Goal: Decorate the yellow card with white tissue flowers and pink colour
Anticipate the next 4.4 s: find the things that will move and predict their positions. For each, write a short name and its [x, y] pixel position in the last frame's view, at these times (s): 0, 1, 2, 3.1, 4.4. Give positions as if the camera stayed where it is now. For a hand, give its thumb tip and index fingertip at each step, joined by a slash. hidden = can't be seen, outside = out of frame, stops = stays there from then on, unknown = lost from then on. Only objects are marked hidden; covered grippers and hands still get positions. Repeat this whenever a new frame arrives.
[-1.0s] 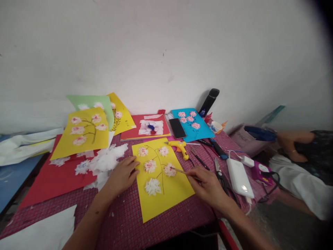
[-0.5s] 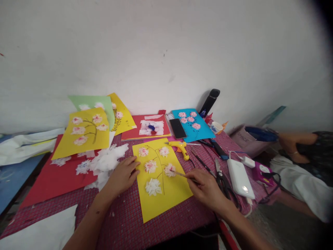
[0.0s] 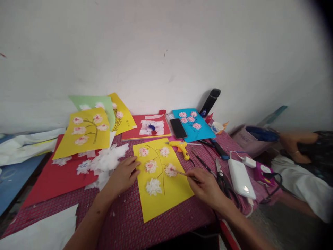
thin paintbrush: [186, 175] [185, 176] [173, 145] [161, 134] [169, 195]
left hand: [138, 170]/[140, 165] [138, 170]/[140, 165] [138, 171]/[141, 166] [140, 180]/[141, 165] [141, 179]/[141, 165]
right hand: [190, 178]/[186, 179] [190, 179]/[186, 180] [180, 147]/[177, 148] [165, 134]/[162, 135] [177, 202]/[172, 202]

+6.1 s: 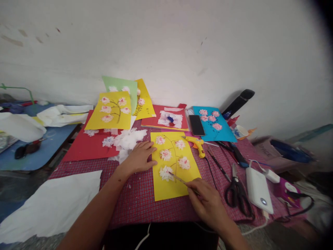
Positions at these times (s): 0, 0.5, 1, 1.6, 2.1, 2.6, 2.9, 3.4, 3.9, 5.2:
thin paintbrush: [184, 183] [182, 128] [177, 127] [178, 126] [191, 162] [185, 178] [186, 177] [183, 179] [184, 178] [191, 181]
right hand: [191, 191]/[186, 190] [186, 132]/[183, 132] [180, 129]/[178, 129] [181, 129]/[178, 129] [199, 167]/[195, 167] [193, 182]/[188, 184] [193, 181]/[189, 182] [192, 184]/[187, 186] [192, 183]/[187, 185] [199, 190]/[194, 189]

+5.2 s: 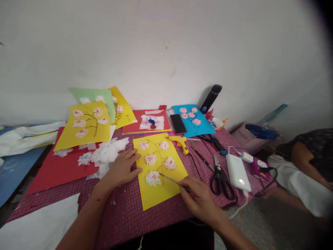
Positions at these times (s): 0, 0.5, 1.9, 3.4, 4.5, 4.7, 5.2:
thin paintbrush: [174, 181] [173, 180] [167, 132] [168, 164] [163, 179] [158, 184] [158, 184]
right hand: [183, 188]/[178, 189] [180, 187]/[175, 187] [173, 134]/[170, 134] [175, 166]/[173, 167] [170, 181]/[166, 185] [165, 187]/[159, 188] [164, 188]/[158, 188]

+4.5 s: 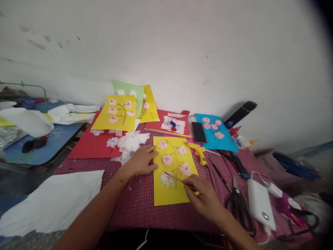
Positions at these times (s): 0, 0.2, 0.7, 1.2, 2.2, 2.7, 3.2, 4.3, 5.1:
thin paintbrush: [181, 181] [175, 184] [174, 185] [174, 189] [174, 191] [180, 194] [183, 131] [189, 147] [185, 183]
right hand: [187, 186]/[183, 188] [182, 189]/[176, 188] [180, 190]/[174, 188] [182, 195]/[175, 193] [183, 199]/[176, 196] [190, 205]/[182, 199] [187, 134]/[184, 134] [195, 153]/[192, 152] [193, 190]/[188, 189]

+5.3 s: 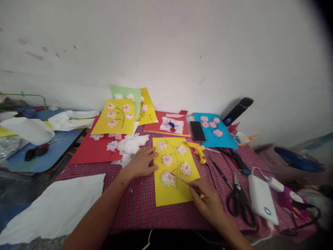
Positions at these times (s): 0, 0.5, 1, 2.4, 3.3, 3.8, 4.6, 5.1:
thin paintbrush: [185, 183] [183, 185] [179, 187] [184, 197] [185, 194] [187, 195] [188, 166] [179, 131]
right hand: [192, 189]/[188, 189] [190, 192]/[185, 192] [186, 195]/[181, 194] [195, 208]/[188, 203] [194, 201]/[189, 199] [194, 200]/[191, 200] [197, 173]/[193, 171] [183, 132]/[181, 132]

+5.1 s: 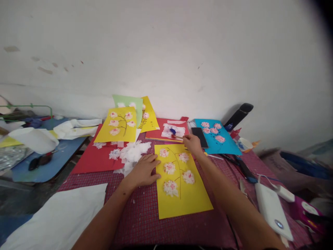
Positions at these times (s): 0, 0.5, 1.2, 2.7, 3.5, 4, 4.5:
thin paintbrush: [180, 138] [181, 137] [190, 203] [197, 202] [197, 199] [199, 203] [196, 205]
right hand: [185, 139]/[182, 139] [185, 139]/[183, 139] [198, 206]/[194, 206] [205, 206]/[201, 205] [204, 204]/[200, 204] [206, 207]/[202, 206] [205, 211]/[200, 211]

